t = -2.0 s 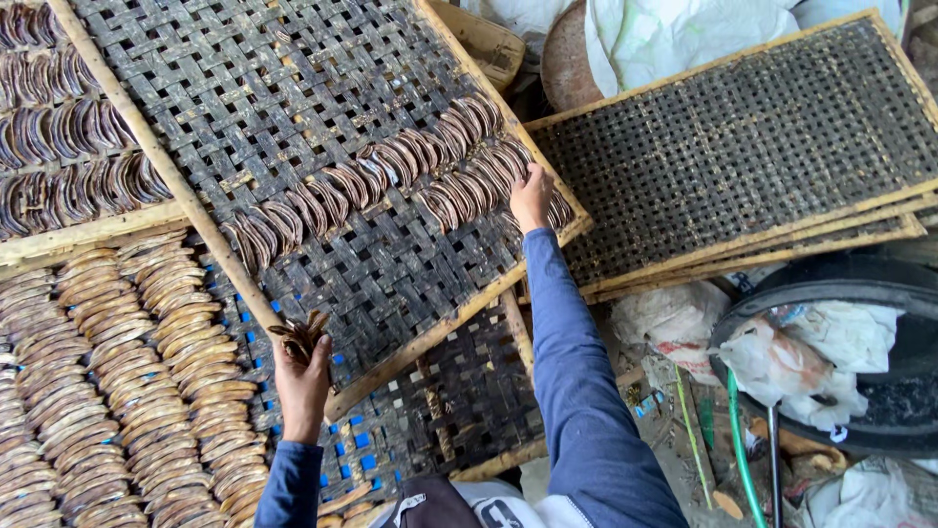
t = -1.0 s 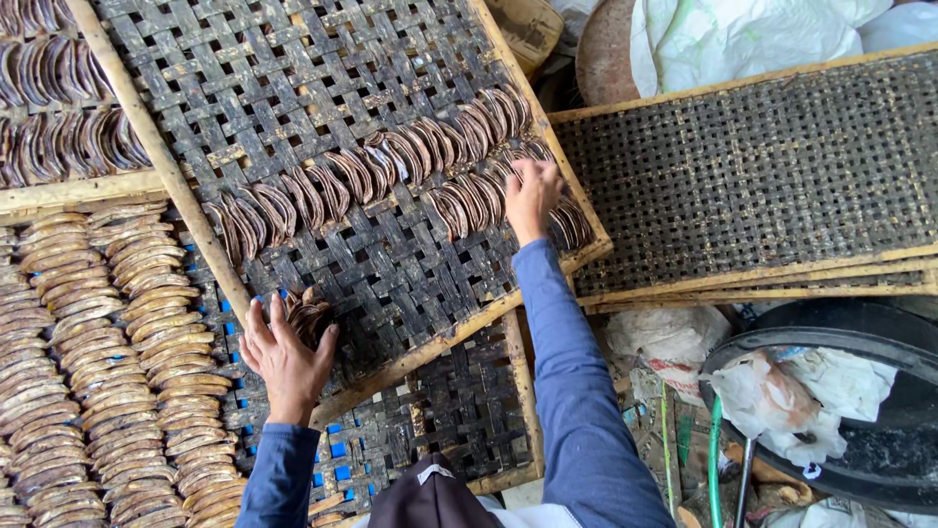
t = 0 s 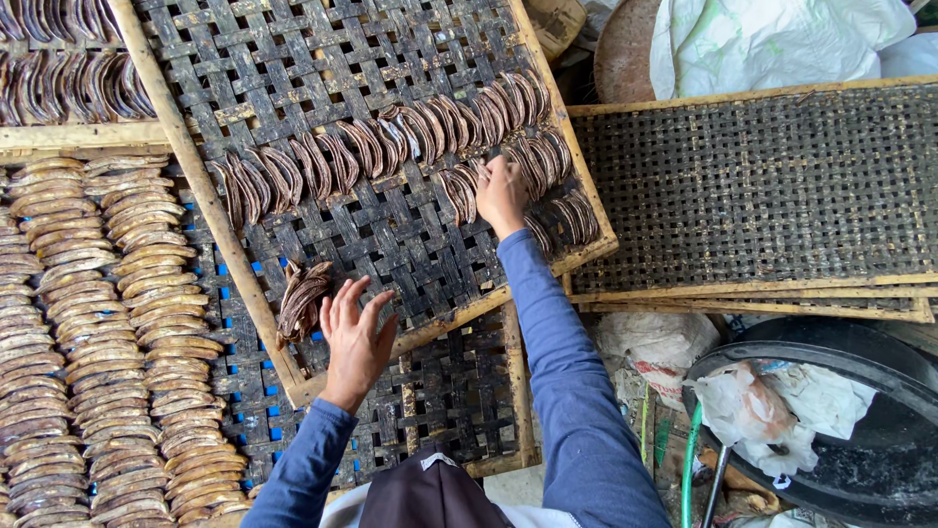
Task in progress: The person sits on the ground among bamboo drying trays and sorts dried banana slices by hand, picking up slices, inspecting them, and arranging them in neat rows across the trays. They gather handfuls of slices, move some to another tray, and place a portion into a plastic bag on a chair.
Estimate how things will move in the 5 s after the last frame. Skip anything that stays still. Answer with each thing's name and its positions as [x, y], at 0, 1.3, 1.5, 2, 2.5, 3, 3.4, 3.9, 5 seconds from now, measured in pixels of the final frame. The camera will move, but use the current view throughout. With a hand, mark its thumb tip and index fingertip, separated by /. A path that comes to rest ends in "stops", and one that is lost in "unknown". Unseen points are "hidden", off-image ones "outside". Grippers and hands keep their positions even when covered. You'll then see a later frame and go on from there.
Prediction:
bunch of dried banana slices: [472, 188] [448, 207] [389, 297] [222, 506] outside outside outside outside outside
left hand: [396, 319]/[389, 293] [339, 399]/[340, 379] [278, 436]/[327, 434] outside outside outside outside outside outside
right hand: [481, 174]/[489, 164] [413, 226]/[420, 209] [326, 352]/[332, 333] outside outside outside outside outside outside

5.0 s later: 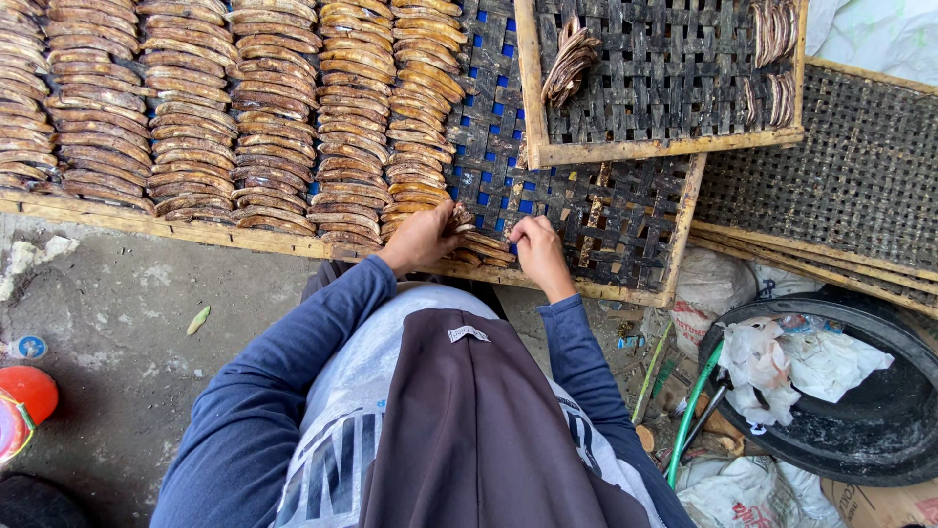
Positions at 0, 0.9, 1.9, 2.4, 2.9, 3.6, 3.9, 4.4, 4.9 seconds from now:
bunch of dried banana slices: [459, 221] [433, 197] [449, 217] [445, 208] [447, 209] [444, 211] [432, 213] [438, 215] [435, 194]
left hand: [461, 239]/[451, 217] [449, 218]/[444, 207] [455, 239]/[444, 214] [463, 205]/[464, 195] [456, 203]/[451, 193] [454, 225]/[433, 214] [428, 191]/[439, 193] [439, 193]/[449, 197] [444, 183]/[442, 185]
right hand: [518, 232]/[513, 230] [470, 220]/[470, 210] [512, 231]/[505, 232] [454, 215]/[467, 183] [468, 217]/[468, 200] [478, 219]/[477, 214] [488, 215]/[482, 211] [481, 208]/[477, 208] [458, 213]/[461, 204]

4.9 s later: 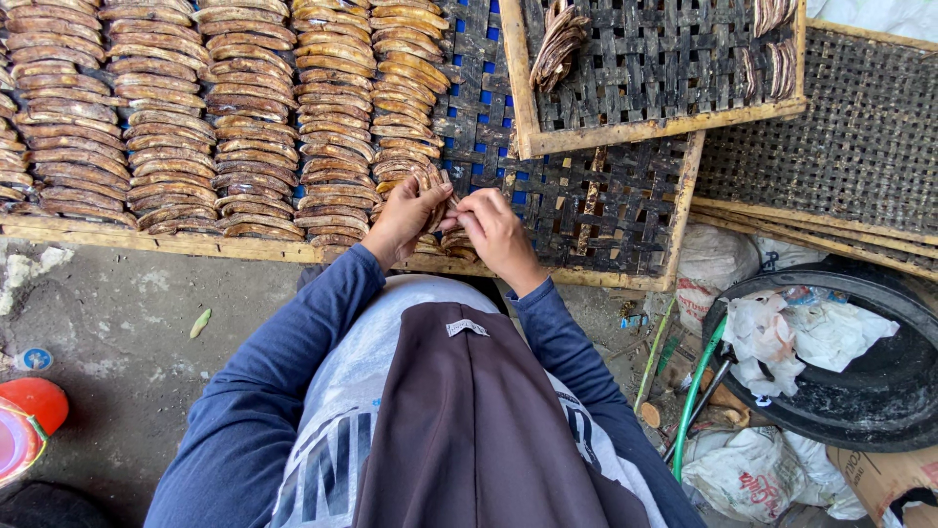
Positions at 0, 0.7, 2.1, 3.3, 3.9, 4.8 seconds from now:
bunch of dried banana slices: [435, 191] [448, 194] [461, 181] [453, 199] stops
small bunch of dried banana slices: [774, 15] [774, 15] [774, 15] [774, 15] [774, 15] outside
left hand: [446, 183]/[444, 185] [453, 209]/[443, 190] [449, 179]/[456, 172] [462, 184]/[458, 178] [513, 162]/[513, 135] [567, 117]/[551, 84]
right hand: [462, 215]/[466, 205] [482, 201]/[483, 195] [450, 208]/[470, 170] [512, 179]/[511, 176] [720, 91]/[726, 81] outside

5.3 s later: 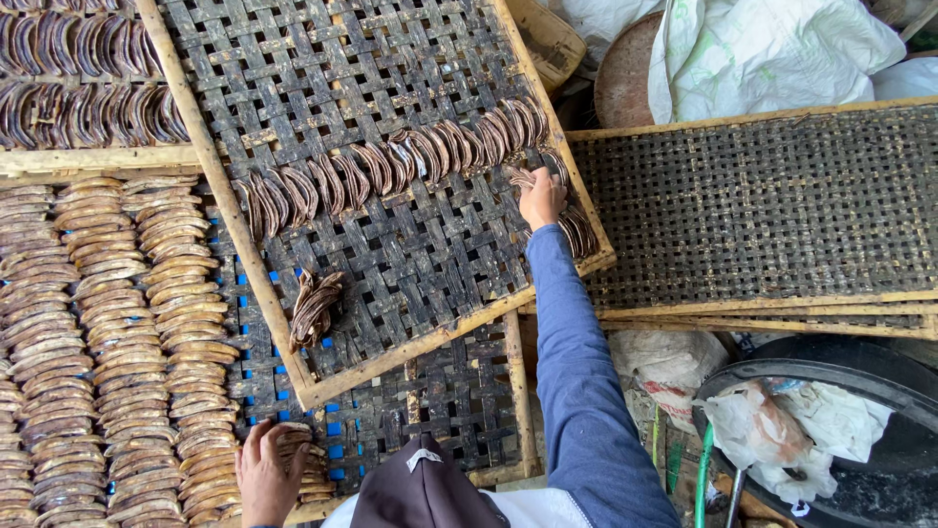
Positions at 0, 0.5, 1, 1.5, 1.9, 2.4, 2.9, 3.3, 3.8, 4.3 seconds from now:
small bunch of dried banana slices: [531, 179] [523, 187] [548, 175] [535, 179] [359, 285] [320, 310] hidden hidden hidden hidden
large batch of dried banana slices: [393, 164] [393, 164] [393, 164] [393, 164] [393, 164] [393, 164] [393, 164] [387, 174] [370, 181] [372, 179]
left hand: [306, 446]/[282, 425] [282, 473]/[266, 445] [262, 494]/[245, 482] [273, 480]/[260, 460] [275, 354]/[258, 337] [282, 329]/[265, 314] [256, 249]/[217, 230] [277, 225]/[254, 208] [274, 211]/[255, 200] [290, 204]/[269, 186]
right hand: [521, 179]/[532, 168] [510, 194]/[518, 187] [531, 192]/[548, 174] [533, 186]/[539, 177] [343, 307]/[354, 291] [321, 318]/[327, 306] [489, 123]/[521, 106] [479, 121]/[505, 103] [450, 138]/[460, 121] [428, 141]/[443, 129]

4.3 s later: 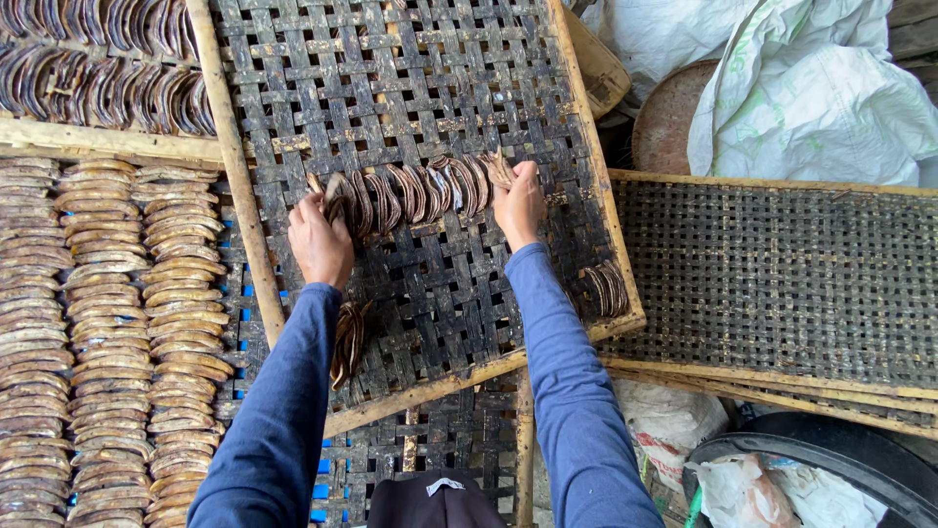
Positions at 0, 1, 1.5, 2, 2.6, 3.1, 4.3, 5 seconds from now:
bunch of dried banana slices: [347, 340] [347, 340] [347, 340] [347, 340] [347, 340] [333, 360] [329, 375] [329, 375]
large batch of dried banana slices: [415, 194] [391, 188] [389, 183] [374, 182] [385, 330] [338, 379] hidden hidden
small bunch of dried banana slices: [604, 289] [604, 289] [604, 289] [604, 289] [604, 289] [604, 289] [585, 294] [566, 299]
left hand: [335, 222]/[315, 199] [380, 206]/[334, 180] [390, 198]/[349, 172] [360, 174]/[374, 191] [385, 360]/[365, 334] [274, 410]/[271, 388] [299, 442]/[295, 431] [270, 452]/[263, 441]
right hand: [499, 175]/[518, 165] [408, 186]/[429, 165] [378, 180]/[406, 159] [364, 172]/[388, 175] [399, 342]/[392, 320] [350, 390]/[357, 354] [568, 320]/[607, 314] [541, 352]/[560, 338]

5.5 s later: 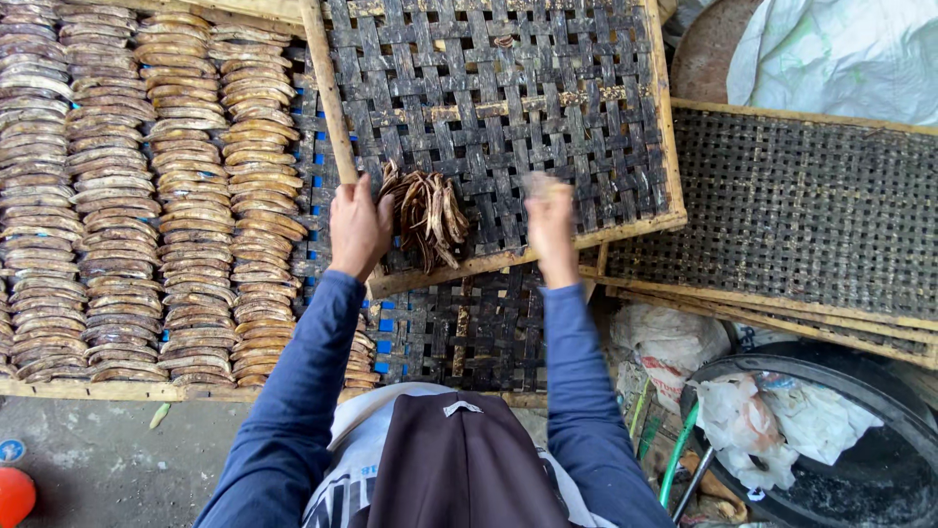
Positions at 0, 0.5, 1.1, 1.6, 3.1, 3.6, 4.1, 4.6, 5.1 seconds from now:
bunch of dried banana slices: [424, 216] [419, 212] [374, 191] [172, 328] outside outside outside outside outside
left hand: [389, 196]/[365, 180] [395, 207]/[379, 210] [303, 240]/[301, 199] [24, 454]/[61, 373] outside outside outside outside outside
right hand: [535, 195]/[541, 186] [409, 206]/[420, 201] [296, 257]/[346, 202] [38, 423]/[83, 362] outside outside outside outside outside

